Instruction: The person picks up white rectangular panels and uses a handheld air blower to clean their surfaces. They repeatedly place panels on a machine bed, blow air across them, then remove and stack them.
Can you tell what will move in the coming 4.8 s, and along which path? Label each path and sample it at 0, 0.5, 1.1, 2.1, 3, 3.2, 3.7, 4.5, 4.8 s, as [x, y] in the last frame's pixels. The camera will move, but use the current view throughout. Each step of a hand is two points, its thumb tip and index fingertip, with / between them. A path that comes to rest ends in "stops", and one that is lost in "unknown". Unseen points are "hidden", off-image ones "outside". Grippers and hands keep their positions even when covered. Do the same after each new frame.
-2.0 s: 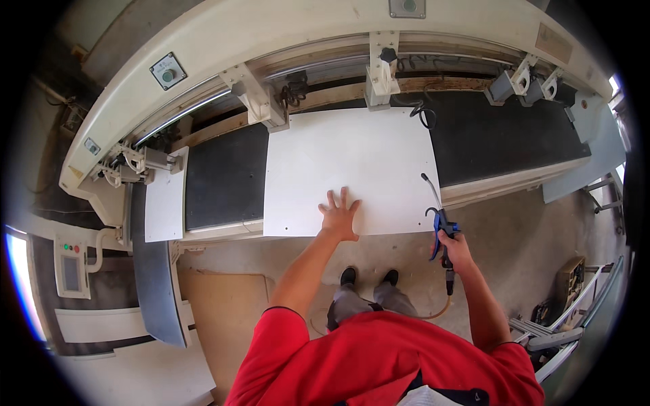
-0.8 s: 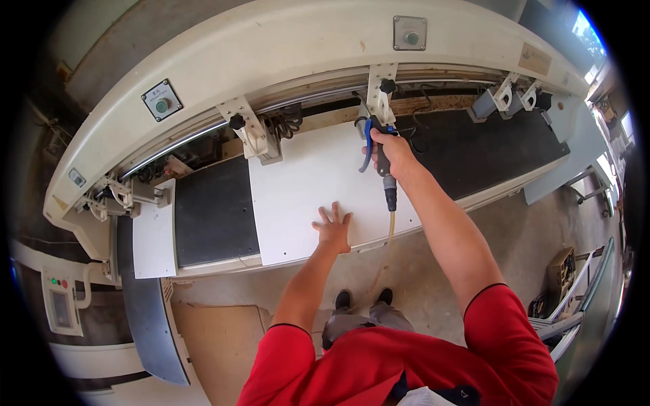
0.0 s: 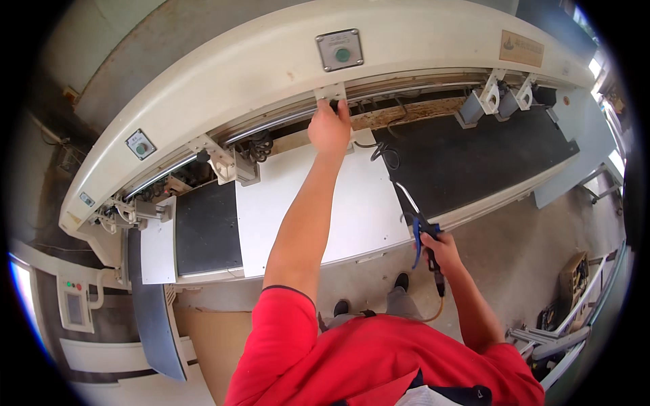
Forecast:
blue and black air blow gun: [425, 233] [467, 215] [461, 219] [429, 139] [422, 239] [397, 228] [269, 251] [201, 261] [202, 265]
medium white panel with label: [158, 244] [158, 244] [158, 244] [158, 244] [158, 244] [158, 244] [158, 244] [194, 309] [187, 290]
cream sliding clamp with black knob: [334, 114] [377, 111] stops
left hand: [342, 100]/[329, 107] [376, 94]/[372, 104] [333, 250]/[320, 218] [323, 266]/[332, 235] [324, 261]/[323, 236] [297, 271]/[284, 257] [189, 282]/[193, 286] [174, 348]/[180, 349] [154, 310]/[159, 314]
right hand: [424, 233]/[421, 241] [468, 217]/[463, 227] [459, 220]/[452, 226] [419, 148]/[427, 157] [423, 248]/[432, 257] [397, 233]/[407, 242] [270, 257]/[276, 263] [198, 263]/[204, 268] [201, 264]/[204, 269]

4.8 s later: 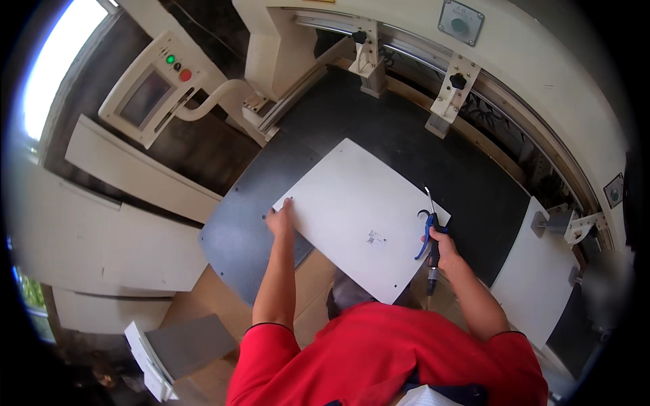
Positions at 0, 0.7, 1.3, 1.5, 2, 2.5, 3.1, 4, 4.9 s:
blue and black air blow gun: [432, 229] [435, 237] [414, 247] [420, 254] [467, 368] [445, 377] [449, 356] [438, 359] [466, 387]
medium white panel with label: [361, 218] [366, 176] [384, 151] [384, 148] [384, 148] [385, 148] [386, 148] [381, 144] [381, 144]
left hand: [289, 200]/[285, 205] [325, 215]/[345, 181] [333, 185]/[365, 169] [329, 180]/[363, 166] [339, 186]/[372, 167] [340, 184]/[373, 165] [340, 187]/[373, 168] [450, 19]/[439, 15] [486, 273]/[476, 271]
right hand: [432, 227]/[427, 235] [425, 234]/[421, 243] [409, 246]/[403, 253] [415, 253]/[408, 260] [474, 363]/[462, 364] [450, 376]/[437, 375] [449, 354]/[438, 356] [438, 358]/[428, 357] [463, 388]/[455, 393]

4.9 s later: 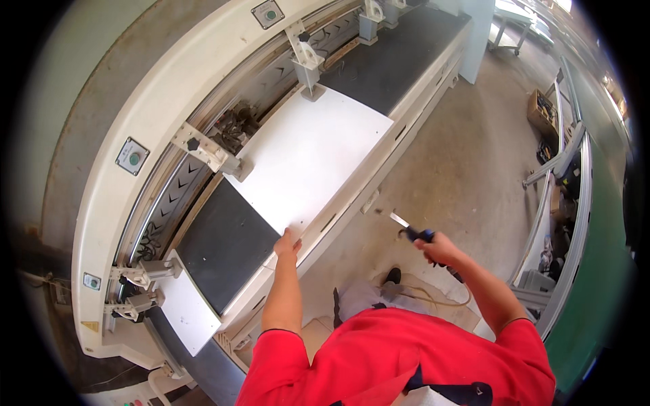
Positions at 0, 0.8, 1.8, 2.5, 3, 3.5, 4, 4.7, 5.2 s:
blue and black air blow gun: [418, 235] [398, 141] [462, 70] [396, 146] [359, 356] outside outside [376, 308] [400, 199]
large white panel: [307, 157] [338, 137] [428, 41] hidden hidden hidden hidden [430, 35] [430, 35]
small white panel with groove: hidden hidden hidden hidden hidden hidden hidden outside [294, 269]
left hand: [287, 227]/[290, 234] [356, 240]/[353, 243] [418, 152]/[405, 161] [452, 277]/[448, 282] [449, 375]/[449, 373] outside outside outside [310, 274]/[313, 267]
right hand: [416, 243]/[424, 249] [393, 138]/[393, 148] [464, 62]/[460, 65] [383, 142]/[391, 149] [350, 356]/[363, 360] outside outside [376, 305]/[376, 313] [405, 197]/[400, 209]

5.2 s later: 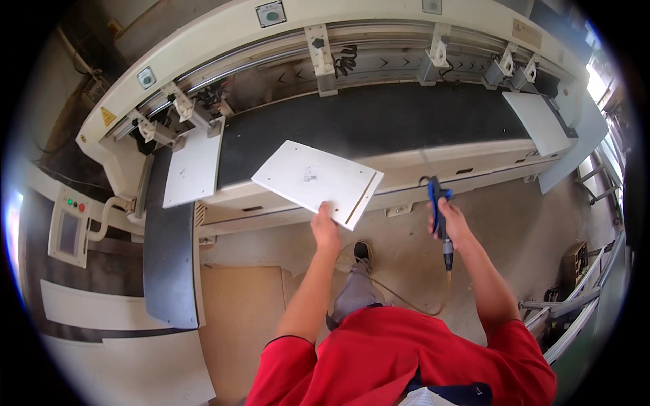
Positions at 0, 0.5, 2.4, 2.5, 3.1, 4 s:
blue and black air blow gun: [437, 198] [418, 149] [312, 244] [312, 245] [303, 231] [288, 145]
small white panel with groove: [318, 183] [370, 115] [356, 106] [356, 104] [354, 99] [354, 99]
left hand: [323, 202]/[329, 202] [407, 171]/[408, 171] [335, 255]/[320, 248] [336, 256]/[321, 249] [326, 245]/[313, 236] [308, 181]/[284, 170]
right hand: [442, 198]/[430, 207] [418, 150]/[412, 159] [368, 124]/[362, 113] [367, 121]/[362, 110] [425, 25]/[427, 21] [289, 149]/[285, 155]

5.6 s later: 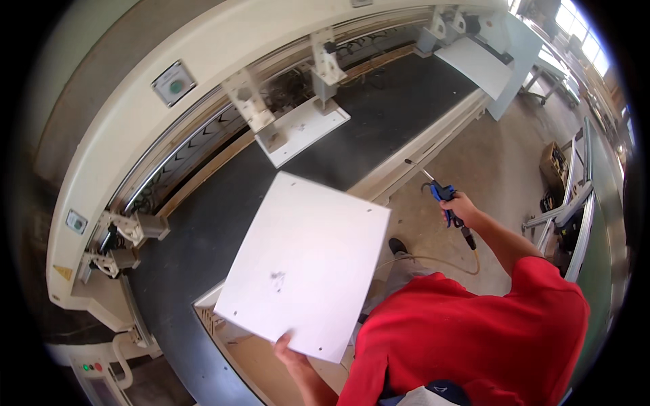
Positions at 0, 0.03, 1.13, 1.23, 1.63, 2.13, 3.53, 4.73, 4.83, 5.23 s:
blue and black air blow gun: [443, 195] [451, 192] [470, 137] [439, 152] [301, 287] [252, 399] [267, 354] [303, 306] [303, 292] [288, 295]
medium white panel with label: [305, 264] [319, 250] [429, 95] stops
narrow white panel: hidden hidden hidden hidden hidden hidden outside [186, 280] [184, 280] [173, 254]
left hand: [290, 332]/[282, 310] [301, 314]/[293, 294] [370, 242]/[354, 242] [372, 301]/[359, 306] [410, 383]/[411, 384] outside outside [194, 308]/[181, 289] [199, 306]/[187, 288] [179, 277]/[176, 265]
right hand: [441, 203]/[442, 205] [449, 201]/[450, 203] [468, 142]/[469, 148] [441, 157]/[446, 163] [300, 290]/[300, 290] [241, 405]/[247, 401] [269, 355]/[278, 356] [300, 314]/[305, 315] [297, 300]/[302, 302] [281, 300]/[289, 301]

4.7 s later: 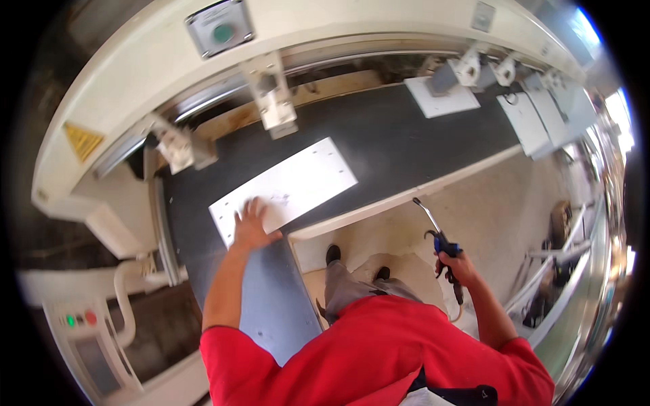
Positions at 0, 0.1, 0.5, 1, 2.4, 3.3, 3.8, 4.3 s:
blue and black air blow gun: [444, 247] [452, 233] [438, 233] [437, 229] [511, 227] [512, 184] [523, 191] [523, 189]
small white panel with groove: [442, 96] [442, 96] [442, 96] [442, 96] [442, 96] [467, 147] [441, 104] [440, 101]
narrow white panel: [283, 193] [281, 193] [263, 157] [261, 145] [265, 137] stops
left hand: [275, 232]/[260, 204] [282, 231]/[272, 204] [256, 188]/[256, 172] [254, 175]/[253, 158] [433, 142]/[426, 125] [453, 168]/[451, 150] [439, 122]/[430, 108] [439, 120]/[436, 111]
right hand: [442, 254]/[439, 256] [448, 239]/[443, 243] [434, 237]/[430, 240] [433, 234]/[430, 238] [508, 229]/[503, 233] [511, 187]/[508, 191] [523, 195]/[519, 198] [522, 192]/[520, 198]

